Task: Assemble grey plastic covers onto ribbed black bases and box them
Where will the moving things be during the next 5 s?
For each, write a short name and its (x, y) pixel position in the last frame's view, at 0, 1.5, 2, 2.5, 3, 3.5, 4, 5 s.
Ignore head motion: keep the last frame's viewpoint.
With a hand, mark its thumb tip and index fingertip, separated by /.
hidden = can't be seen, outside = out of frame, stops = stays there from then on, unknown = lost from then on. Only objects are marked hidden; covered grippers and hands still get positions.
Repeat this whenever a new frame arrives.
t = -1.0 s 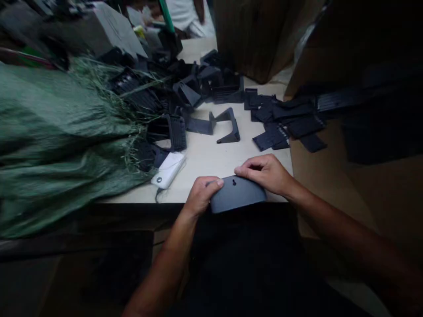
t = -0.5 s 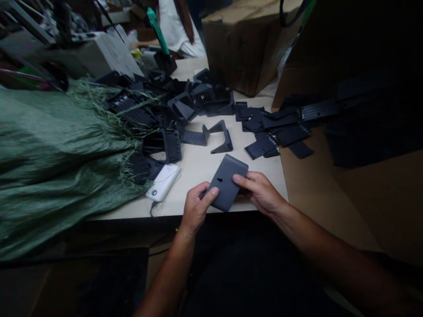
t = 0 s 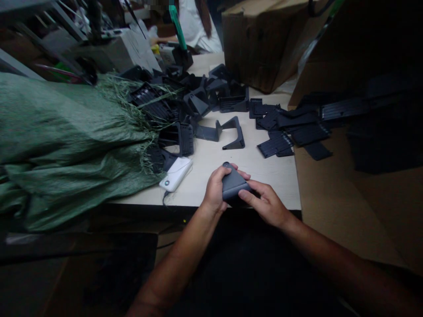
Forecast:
grey cover and black base assembly: (233, 184) (251, 186) (262, 196) (266, 191) (268, 215) (269, 228) (252, 223) (137, 269)
left hand: (232, 169)/(235, 169) (229, 171)/(234, 173) (253, 184)/(245, 189) (254, 199)/(251, 197) (259, 196)/(268, 196) (247, 201)/(255, 203) (264, 244)/(255, 233) (109, 285)/(122, 269)
right hand: (239, 192)/(234, 193) (258, 175)/(256, 186) (266, 175)/(263, 179) (277, 189)/(262, 187) (278, 229)/(262, 218) (277, 219)/(261, 218) (244, 198)/(242, 211) (272, 174)/(268, 178)

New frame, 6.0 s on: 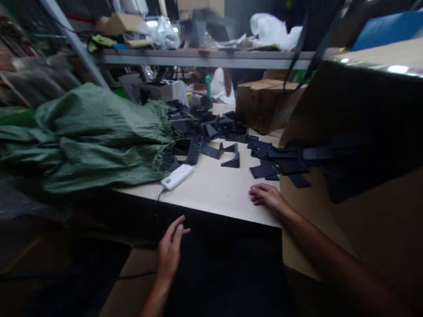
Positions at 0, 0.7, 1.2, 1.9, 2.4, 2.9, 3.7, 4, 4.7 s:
ribbed black plastic base: (233, 156) (233, 156) (232, 156) (225, 164) (191, 198) (195, 224) (202, 220) stops
grey plastic cover with keyhole: hidden hidden (271, 174) (266, 172) (239, 188) (235, 187) (201, 218) (202, 220) (205, 221)
right hand: (250, 187)/(250, 189) (274, 171)/(282, 165) (260, 182)/(260, 178) (262, 184)/(262, 181) (251, 191)/(254, 199) (237, 194)/(236, 182) (200, 239)/(201, 211) (201, 240)/(202, 213) (202, 247)/(206, 216)

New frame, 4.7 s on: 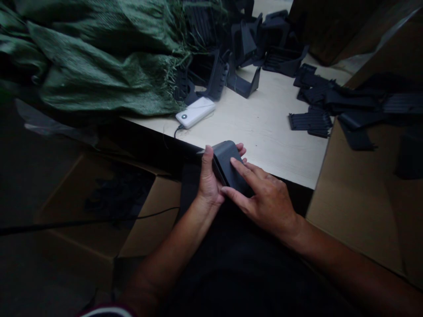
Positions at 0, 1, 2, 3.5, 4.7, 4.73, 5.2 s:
ribbed black plastic base: (223, 166) (232, 161) (241, 173) (238, 157) (223, 173) (224, 174) (248, 183)
grey plastic cover with keyhole: (231, 166) (239, 169) (244, 174) (235, 166) (226, 180) (227, 181) (251, 184)
left hand: (205, 145)/(235, 146) (222, 147)/(248, 140) (250, 169)/(235, 178) (211, 145)/(226, 153) (217, 148)/(221, 150) (217, 149)/(222, 151) (221, 154)/(228, 164)
right hand: (226, 189)/(232, 159) (239, 157)/(234, 157) (235, 187)/(239, 183) (243, 174)/(239, 175) (238, 176)/(229, 178) (240, 176)/(231, 180) (255, 167)/(258, 184)

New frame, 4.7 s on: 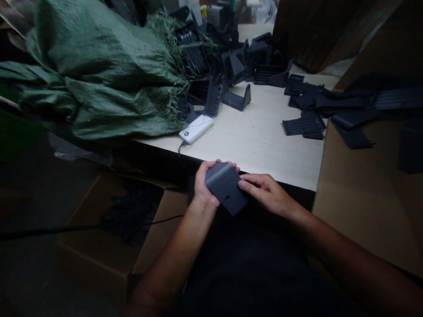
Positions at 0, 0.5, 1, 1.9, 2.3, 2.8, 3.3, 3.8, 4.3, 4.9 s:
ribbed black plastic base: (224, 183) (247, 190) (236, 181) (214, 162) (191, 170) hidden hidden hidden hidden hidden
grey plastic cover with keyhole: (227, 189) (250, 191) (239, 182) (218, 165) (198, 173) hidden hidden hidden hidden hidden
ribbed black plastic base: (192, 48) (192, 48) (192, 48) (192, 48) (192, 48) (192, 48) (192, 48) (209, 48) (231, 24) (202, 126)
left hand: (216, 161)/(220, 162) (220, 165)/(229, 173) unknown
right hand: (237, 184)/(230, 188) (250, 175)/(255, 190) (263, 158)/(257, 165) (214, 160)/(214, 165) (197, 160)/(200, 161) (217, 127)/(220, 132) (200, 67)/(207, 54) (215, 55)/(215, 46) (232, 22)/(241, 36) (211, 133)/(207, 141)

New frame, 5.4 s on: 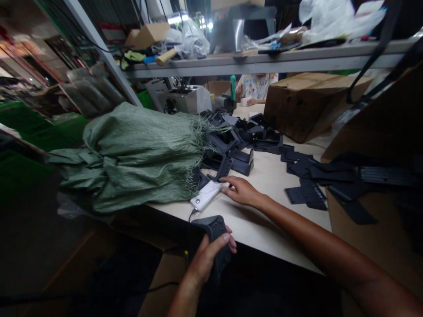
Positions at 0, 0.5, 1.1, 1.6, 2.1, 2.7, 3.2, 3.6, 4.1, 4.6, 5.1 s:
ribbed black plastic base: (215, 242) (207, 260) (212, 252) (216, 256) (222, 251) (222, 234) (221, 233) (220, 231) (218, 225) (228, 228) (226, 234)
grey plastic cover with keyhole: (297, 195) (297, 195) (294, 196) (280, 194) (276, 203) (231, 228) (228, 229) (227, 228) (226, 227) (236, 239) (233, 243)
left hand: (227, 233)/(230, 231) (225, 253)/(226, 248) (225, 251)/(229, 242) (209, 231)/(233, 239) (198, 225)/(227, 220) (203, 215)/(226, 207) (208, 215)/(230, 213) (207, 213)/(230, 211) (211, 217)/(229, 206) (222, 226)/(239, 207) (215, 205)/(224, 199)
right hand: (223, 192)/(219, 181) (225, 170)/(221, 162) (286, 200)/(287, 191) (292, 192)/(296, 183) (281, 217)/(277, 198) (233, 251)/(231, 222) (228, 253)/(226, 226) (228, 252)/(225, 222) (232, 252)/(228, 223) (237, 225)/(235, 217) (231, 241)/(232, 237)

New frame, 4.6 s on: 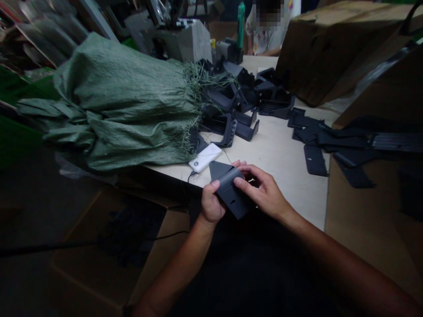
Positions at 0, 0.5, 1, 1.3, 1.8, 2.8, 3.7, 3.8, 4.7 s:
ribbed black plastic base: (225, 181) (223, 187) (222, 185) (224, 187) (228, 187) (225, 189) (240, 195) (243, 198) (246, 189)
grey plastic cover with keyhole: (233, 194) (230, 198) (230, 196) (232, 198) (235, 195) (231, 197) (244, 203) (246, 205) (249, 186)
left hand: (218, 181)/(237, 165) (212, 164)/(222, 158) (210, 158)/(215, 161) (213, 154)/(220, 160) (222, 152)/(221, 164) (214, 154)/(219, 161) (231, 164)/(236, 176) (239, 168)/(238, 185) (231, 169)/(234, 179)
right hand: (234, 180)/(233, 174) (227, 195)/(228, 192) (225, 200)/(227, 189) (225, 204)/(227, 195) (226, 203)/(227, 188) (226, 206)/(227, 196) (238, 194)/(239, 197) (237, 191)/(239, 197) (246, 167)/(253, 184)

